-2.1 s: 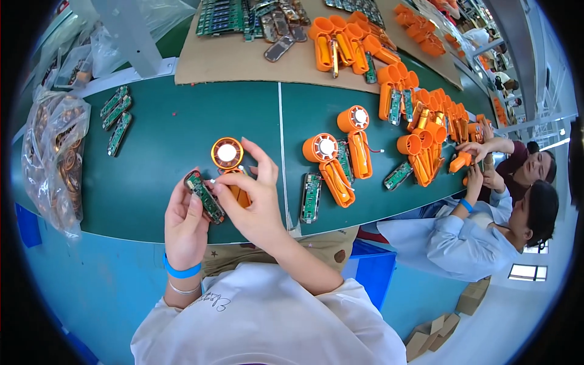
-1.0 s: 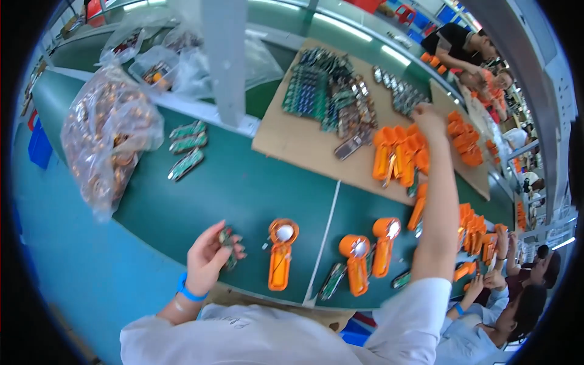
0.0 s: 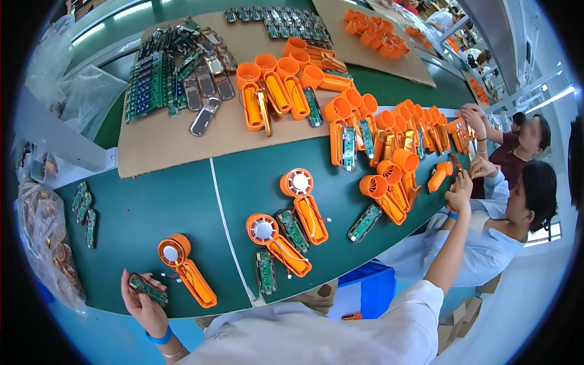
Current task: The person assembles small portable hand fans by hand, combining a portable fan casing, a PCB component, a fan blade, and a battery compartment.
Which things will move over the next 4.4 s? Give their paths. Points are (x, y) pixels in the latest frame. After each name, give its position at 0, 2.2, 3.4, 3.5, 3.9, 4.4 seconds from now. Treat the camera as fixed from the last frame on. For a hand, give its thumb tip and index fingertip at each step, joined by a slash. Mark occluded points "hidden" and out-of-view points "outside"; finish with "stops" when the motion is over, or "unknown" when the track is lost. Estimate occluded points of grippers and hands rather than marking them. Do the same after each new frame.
green circuit board on copper cover: (149, 289) (181, 290) stops
left hand: (140, 291)/(124, 267) (182, 296)/(174, 266) (186, 297)/(173, 270) (187, 296)/(174, 269) (189, 296)/(174, 269) (178, 291)/(169, 264)
right hand: (449, 188)/(455, 174) (189, 273)/(188, 273) (191, 273)/(187, 273) (192, 275)/(187, 275) (193, 276)/(187, 276) (211, 286)/(206, 281)

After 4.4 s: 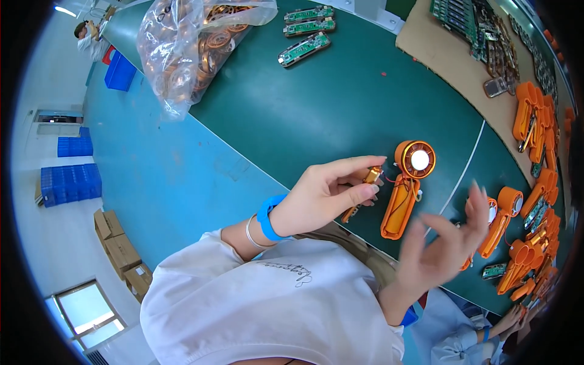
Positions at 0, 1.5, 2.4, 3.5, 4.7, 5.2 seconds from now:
green circuit board on copper cover: (362, 192) (369, 201) (353, 210) (364, 200) (370, 203) (367, 200)
left hand: (370, 190)/(380, 158) (373, 205)/(391, 170) (359, 211)/(351, 178) (368, 195)/(366, 168) (374, 200)/(386, 164) (372, 195)/(384, 160)
right hand: (421, 217)/(430, 210) (391, 196)/(395, 192) (378, 190)/(393, 200) (409, 194)/(413, 185) (388, 193)/(394, 191) (387, 189)/(393, 187)

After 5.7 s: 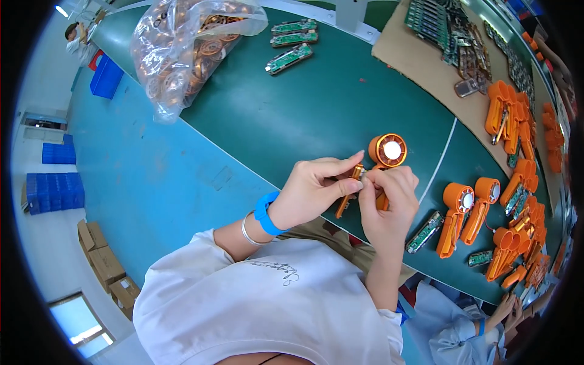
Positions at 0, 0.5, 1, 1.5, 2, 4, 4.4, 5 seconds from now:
green circuit board on copper cover: (350, 190) (329, 179) (324, 174) (317, 172) (327, 182) hidden (299, 187) (311, 184)
left hand: (356, 185)/(364, 156) (330, 163)/(338, 138) (324, 155)/(330, 136) (316, 153)/(322, 133) (329, 163)/(336, 145) unknown
right hand: (367, 182)/(371, 179) (363, 203)/(377, 190) (425, 267)/(437, 262) (467, 295)/(470, 291) (460, 277)/(457, 272) (529, 106)/(528, 106) (523, 97)/(521, 100) (528, 99)/(525, 101)

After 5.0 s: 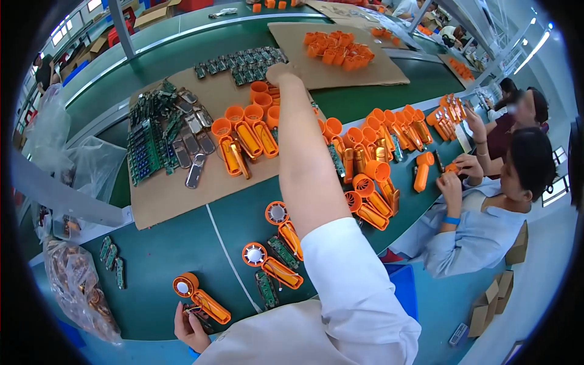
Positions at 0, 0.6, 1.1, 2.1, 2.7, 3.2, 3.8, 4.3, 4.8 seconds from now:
left hand: (190, 315)/(179, 303) (191, 316)/(180, 303) (191, 315)/(180, 302) (196, 314)/(187, 301) (191, 314)/(185, 306) (190, 316)/(180, 303) (185, 310)/(175, 296) (190, 316)/(179, 302) (197, 312)/(192, 293)
right hand: (271, 71)/(275, 72) (275, 69)/(275, 68) (272, 72)/(276, 65) (292, 82)/(287, 73) (276, 84)/(270, 67) (289, 282)/(275, 273) outside/(385, 353) (343, 315)/(340, 319) (227, 307)/(218, 299)

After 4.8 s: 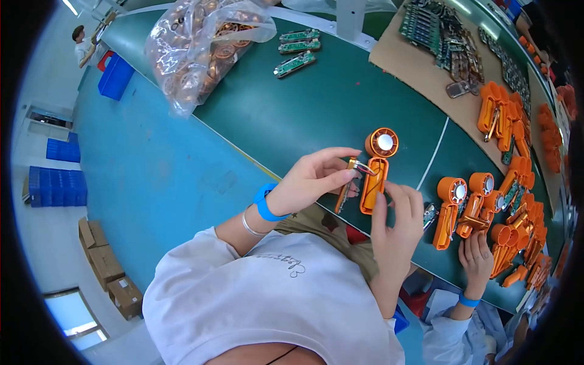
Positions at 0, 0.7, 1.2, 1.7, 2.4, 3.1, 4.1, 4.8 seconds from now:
orange fan casing with copper ring: (377, 169) (377, 169) (371, 168) (375, 168) (379, 166) (365, 182) (412, 201) (429, 271)
green circuit board on copper cover: (346, 186) (381, 190) (400, 185) (386, 184) (379, 180) (372, 205) (405, 226) (417, 275)
left hand: (347, 174)/(359, 154) (352, 178)/(358, 153) (361, 185)/(369, 158) (363, 191)/(377, 166) (358, 190)/(371, 172) (366, 194)/(367, 147) (410, 247)/(424, 212) (401, 270)/(429, 251)
right hand: (379, 200)/(388, 187) (369, 211)/(396, 190) (407, 195)/(405, 184) (379, 207)/(393, 186) (371, 200)/(384, 181) (370, 227)/(380, 213) (413, 249)/(436, 230) (437, 295)/(452, 258)

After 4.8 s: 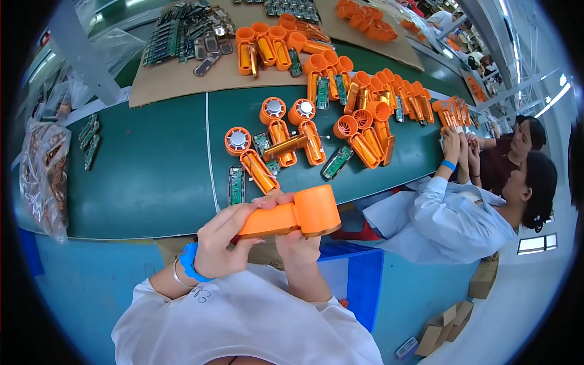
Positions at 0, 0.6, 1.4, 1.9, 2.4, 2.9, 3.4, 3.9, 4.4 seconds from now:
orange fan casing with copper ring: (288, 217) (394, 151) (437, 129) (432, 129) (432, 129) (432, 129) (432, 129) (432, 129) hidden
green circuit board on copper cover: (266, 232) (389, 168) (420, 145) (430, 137) (430, 137) (430, 137) hidden hidden hidden
left hand: (259, 237)/(256, 205) (251, 223)/(250, 193) (173, 216)/(176, 201) (182, 206)/(185, 195) (184, 204)/(189, 193) (182, 208)/(186, 195) (183, 222)/(182, 220) (179, 216)/(182, 210) (189, 218)/(194, 210)
right hand: (295, 234)/(284, 193) (385, 161)/(396, 153) (437, 134)/(442, 137) (461, 156)/(458, 152) (464, 158)/(459, 151) (438, 145)/(441, 134) (401, 198)/(395, 196) (363, 202)/(356, 202) (366, 203)/(353, 212)

